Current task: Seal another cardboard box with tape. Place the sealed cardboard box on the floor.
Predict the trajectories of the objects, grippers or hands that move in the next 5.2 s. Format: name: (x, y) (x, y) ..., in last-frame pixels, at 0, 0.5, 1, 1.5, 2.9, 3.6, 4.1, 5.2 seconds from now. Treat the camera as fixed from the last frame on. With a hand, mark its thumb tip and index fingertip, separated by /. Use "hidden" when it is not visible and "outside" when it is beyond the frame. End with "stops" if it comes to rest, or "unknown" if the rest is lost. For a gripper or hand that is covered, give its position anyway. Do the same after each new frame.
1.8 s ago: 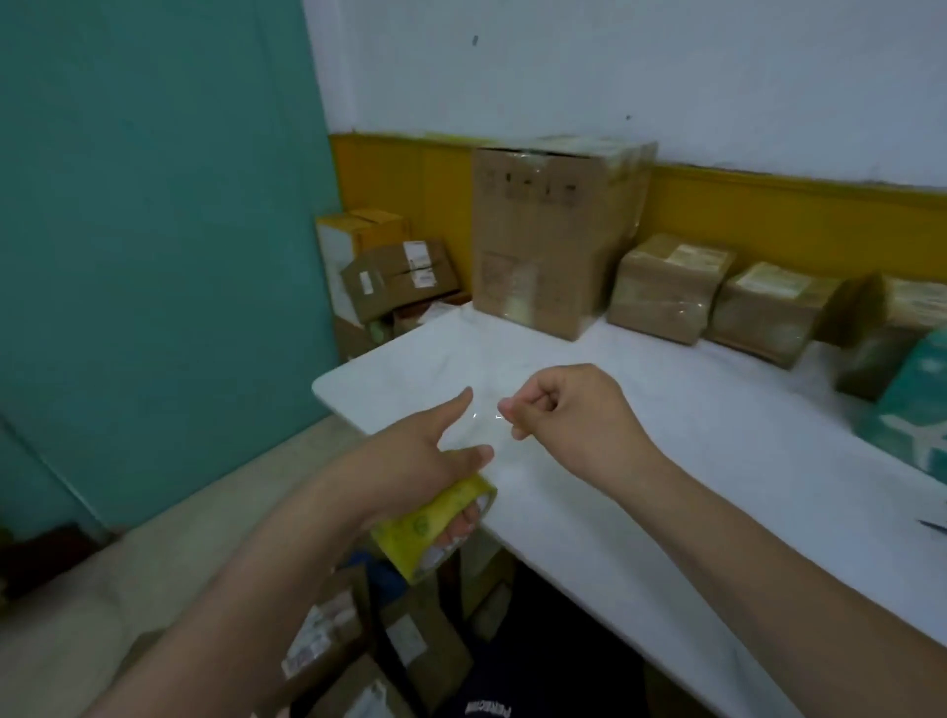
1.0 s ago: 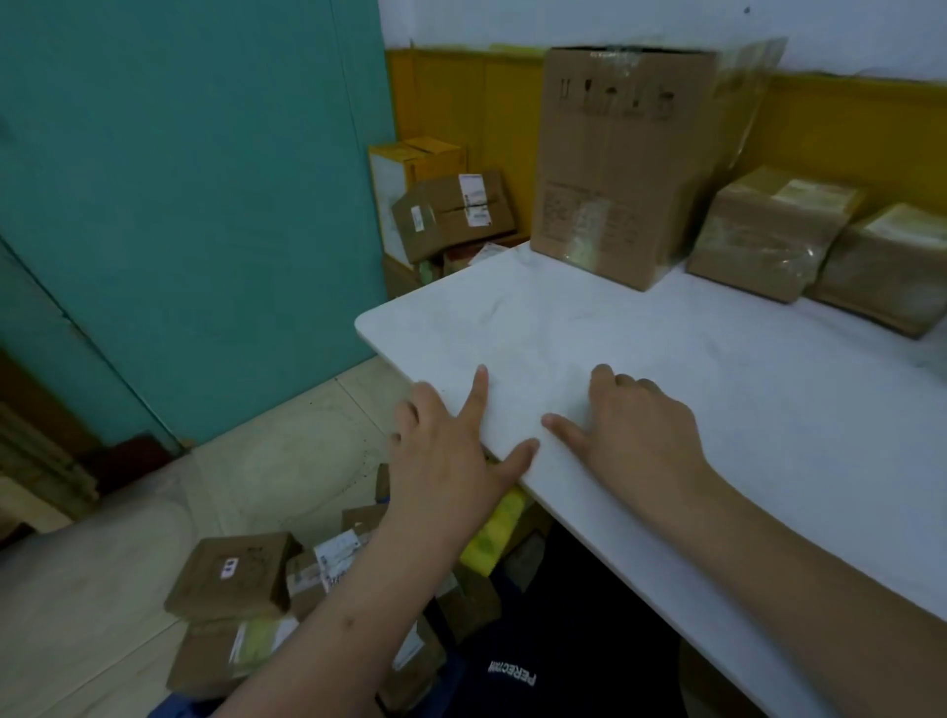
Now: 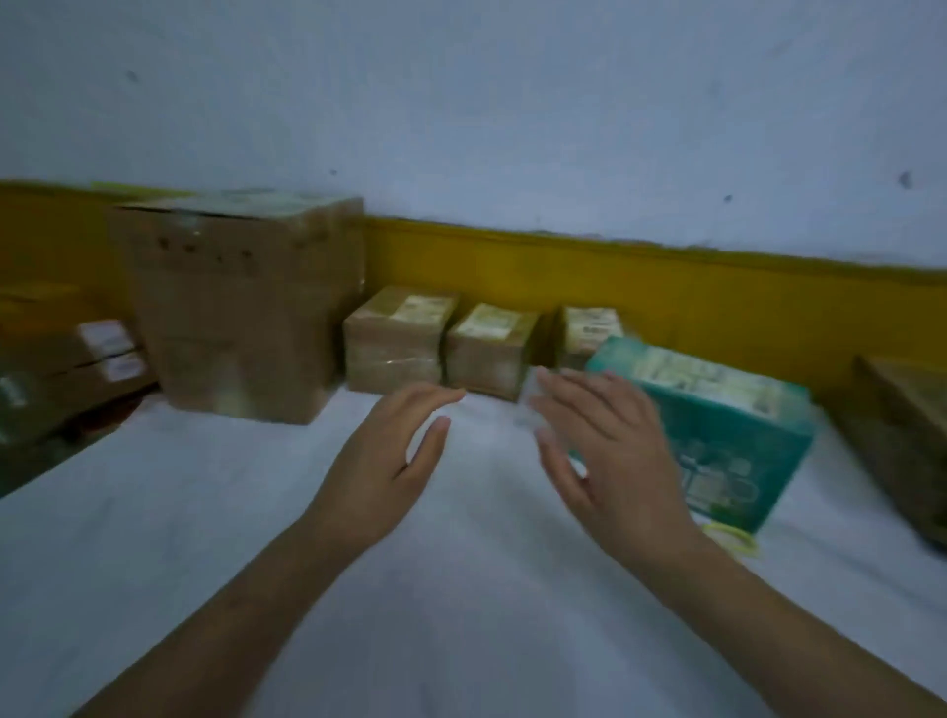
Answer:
teal box with shipping label: (707, 434) (704, 414) (722, 404) (746, 361) (677, 364) (669, 366) stops
brown cardboard box with dark printed panel: (903, 444) (903, 444) (903, 444) (903, 444) (903, 444) (903, 444) outside (414, 357)
left hand: (444, 412)/(464, 390) (642, 384)/(652, 356) (664, 447)/(695, 327) (745, 389)/(714, 312) (636, 358)/(648, 319) outside outside (366, 99)/(358, 137)
right hand: (543, 423)/(532, 398) (749, 423)/(766, 385) (734, 458)/(803, 352) (768, 352)/(757, 332) (729, 330)/(718, 321) outside outside (499, 205)/(538, 219)

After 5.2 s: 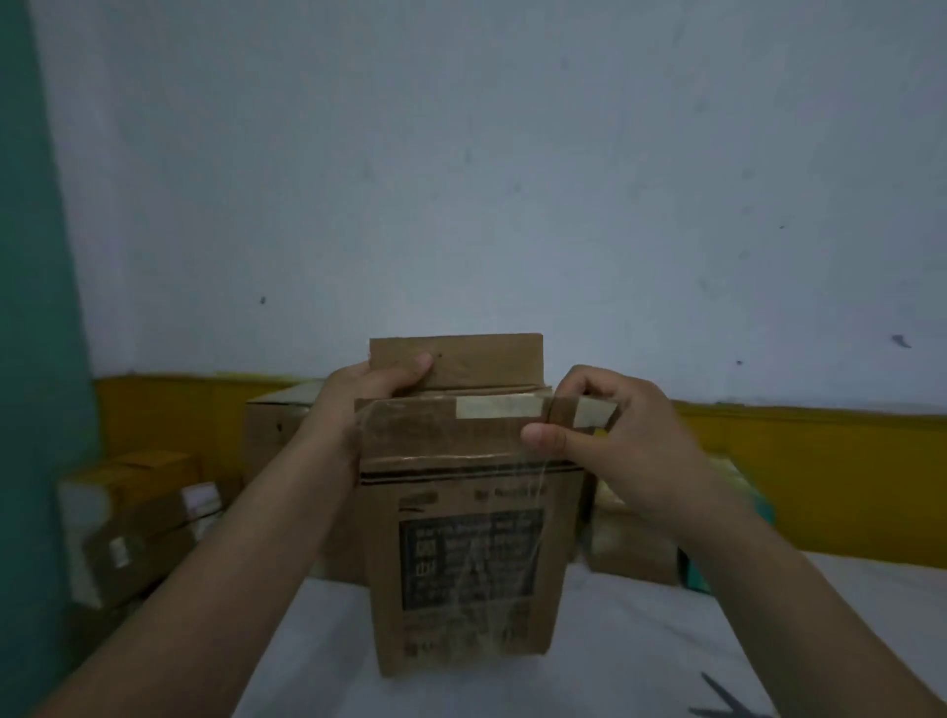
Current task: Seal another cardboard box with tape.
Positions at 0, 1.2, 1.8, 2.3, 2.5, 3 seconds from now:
brown cardboard box with dark printed panel: (465, 526) (382, 541) stops
left hand: (435, 351)/(426, 367) (356, 443)/(349, 389) outside outside outside (296, 678)/outside
right hand: (524, 429)/(553, 430) (439, 426)/(451, 395) outside outside outside (279, 687)/(275, 674)

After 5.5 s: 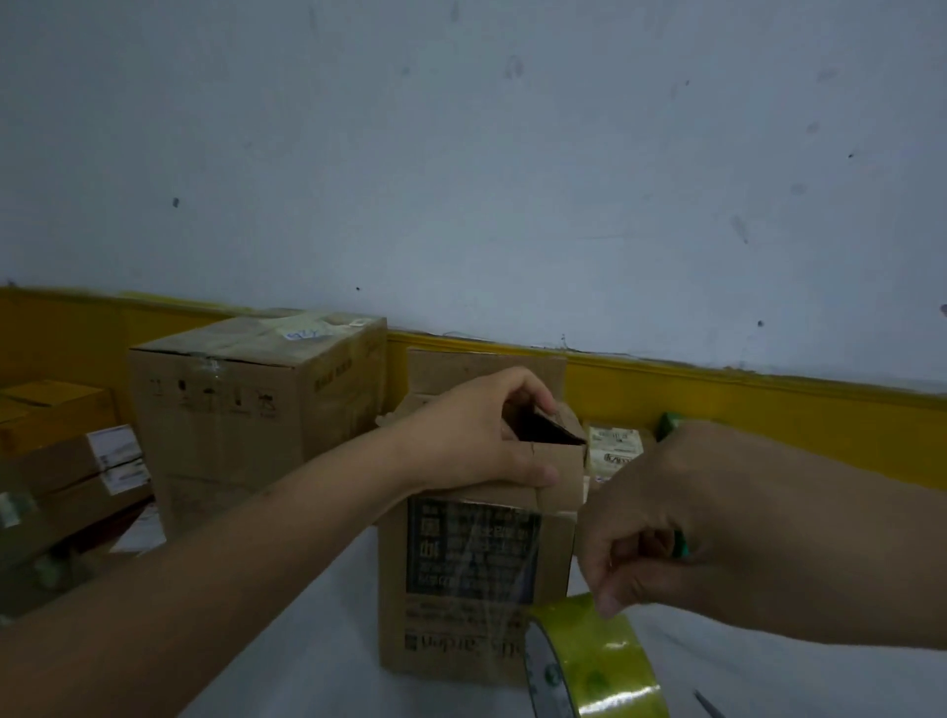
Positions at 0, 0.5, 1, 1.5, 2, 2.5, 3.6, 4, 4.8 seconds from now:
yellowish packing tape roll: hidden hidden hidden (566, 584) (532, 563) (519, 548) (529, 616) (529, 632) (527, 523)
brown cardboard box with dark printed panel: hidden hidden hidden (468, 530) (449, 521) (447, 521) (464, 512) stops

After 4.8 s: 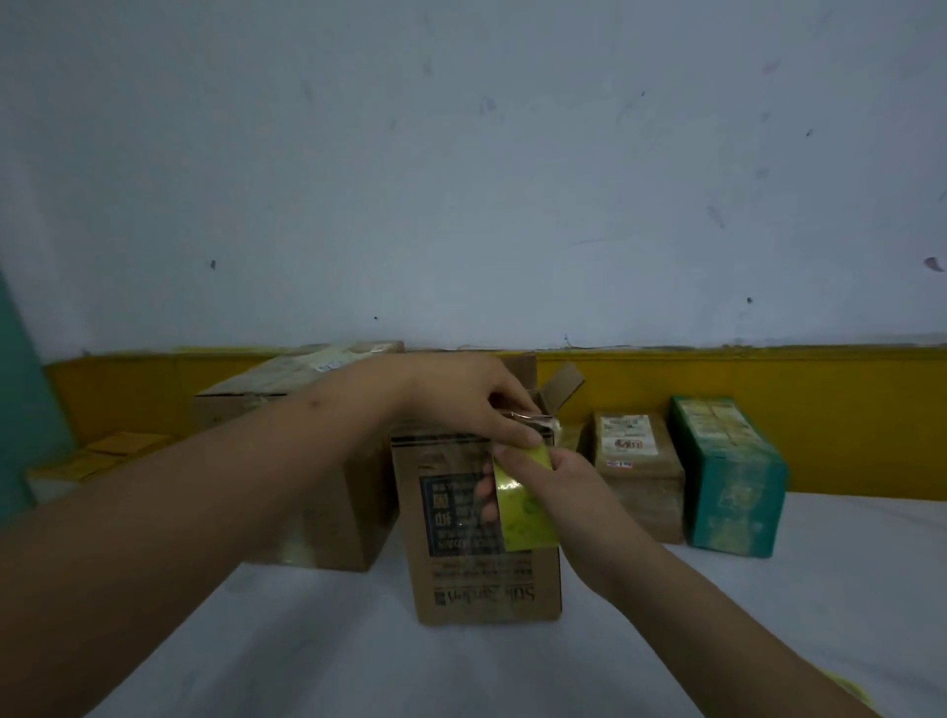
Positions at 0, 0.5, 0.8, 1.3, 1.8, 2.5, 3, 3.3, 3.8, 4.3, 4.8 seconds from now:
yellowish packing tape roll: (525, 499) (532, 521) (533, 516) (534, 486) (523, 478) (552, 515) (598, 504) (608, 510) (599, 524) (593, 527) (582, 536)
brown cardboard box with dark printed panel: (476, 503) (472, 505) (468, 501) (469, 501) (472, 501) (510, 501) (538, 496) (519, 487) (526, 480) stops
yellow-handled scissors: (846, 688) (846, 688) (846, 688) (846, 688) outside (775, 587) (535, 365) (526, 372) (521, 350) (658, 439) (631, 470)
left hand: (539, 431)/(540, 422) (527, 394)/(521, 415) (545, 439)/(536, 373) (540, 412)/(524, 375) (539, 409)/(523, 402) (585, 430)/(571, 421) (545, 430)/(538, 410) (600, 441)/(564, 460) (611, 454)/(590, 461) (606, 479)/(586, 466) (601, 488)/(598, 481)
right hand: (492, 443)/(483, 472) (501, 463)/(494, 515) (496, 455)/(493, 496) (742, 641)/(740, 631) outside/(772, 670) (723, 584)/(755, 572) (522, 364)/(557, 375) (523, 371)/(566, 386) (510, 369)/(539, 361) (665, 452)/(682, 468) (640, 485)/(643, 494)

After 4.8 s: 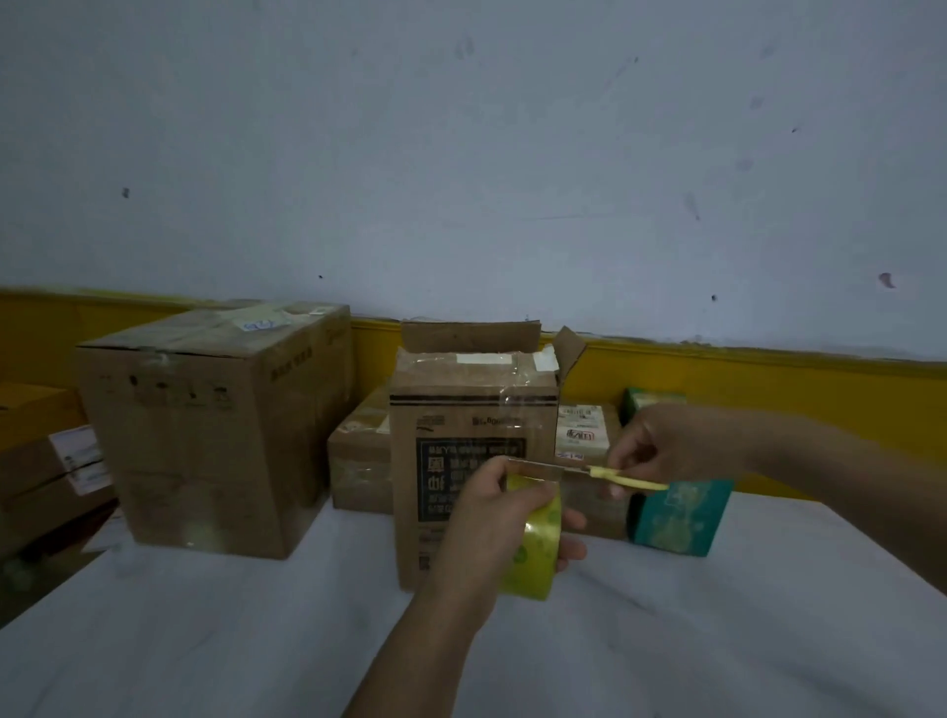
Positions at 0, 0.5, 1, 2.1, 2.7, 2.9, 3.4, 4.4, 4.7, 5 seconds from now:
yellowish packing tape roll: (528, 536) (512, 560) (514, 551) outside outside outside stops
brown cardboard box with dark printed panel: (471, 462) (471, 462) (473, 469) (472, 494) (472, 494) (472, 494) (472, 494) (478, 456) (474, 463) (476, 468)
yellow-handled scissors: (592, 472) (639, 566) (610, 582) stops
left hand: (555, 486)/(551, 478) (534, 514)/(528, 499) (535, 503)/(528, 491) outside outside outside (349, 655)/(301, 576) (458, 380)/(444, 310) (459, 382)/(489, 391) (462, 407)/(456, 355)
right hand: (597, 487)/(598, 495) (648, 592)/(656, 563) (518, 373)/(514, 355) outside outside outside (499, 694)/(511, 607) (563, 350)/(562, 320) (572, 344)/(560, 320) (563, 351)/(553, 323)

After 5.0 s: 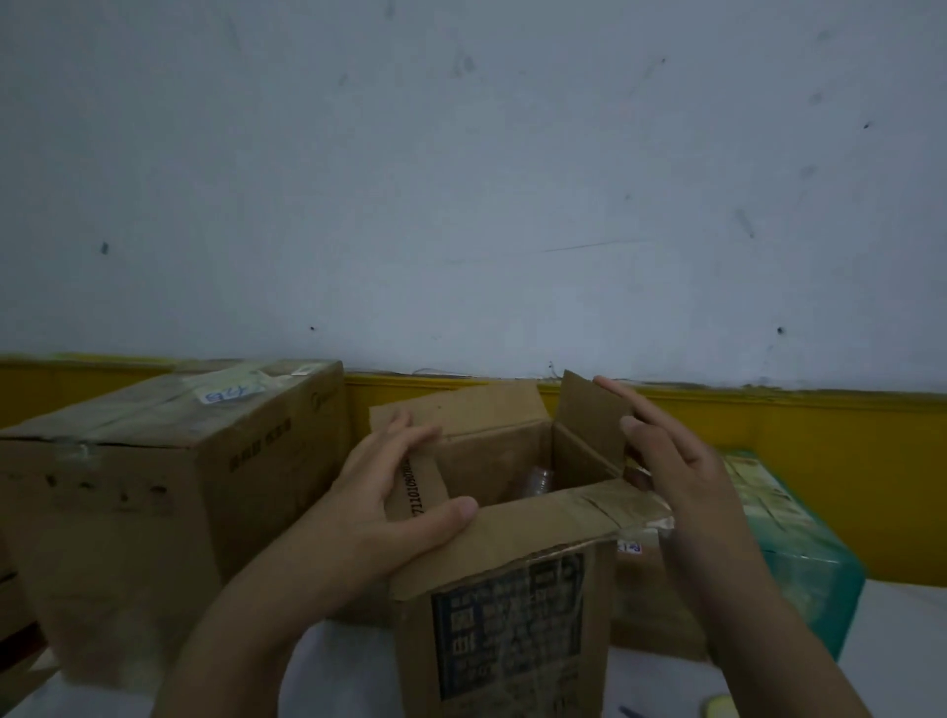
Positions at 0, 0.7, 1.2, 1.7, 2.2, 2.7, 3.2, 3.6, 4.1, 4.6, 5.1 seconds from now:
brown cardboard box with dark printed panel: (503, 592) (506, 594) (506, 599) (511, 598) outside outside outside outside outside outside outside
left hand: (479, 521)/(467, 429) (440, 474)/(468, 456) (451, 457)/(489, 451) (495, 540)/(493, 464) outside/(293, 630) unknown
right hand: (616, 421)/(598, 381) (660, 393)/(582, 419) (576, 449)/(533, 444) (581, 448)/(568, 404) (638, 677)/(586, 615) outside unknown

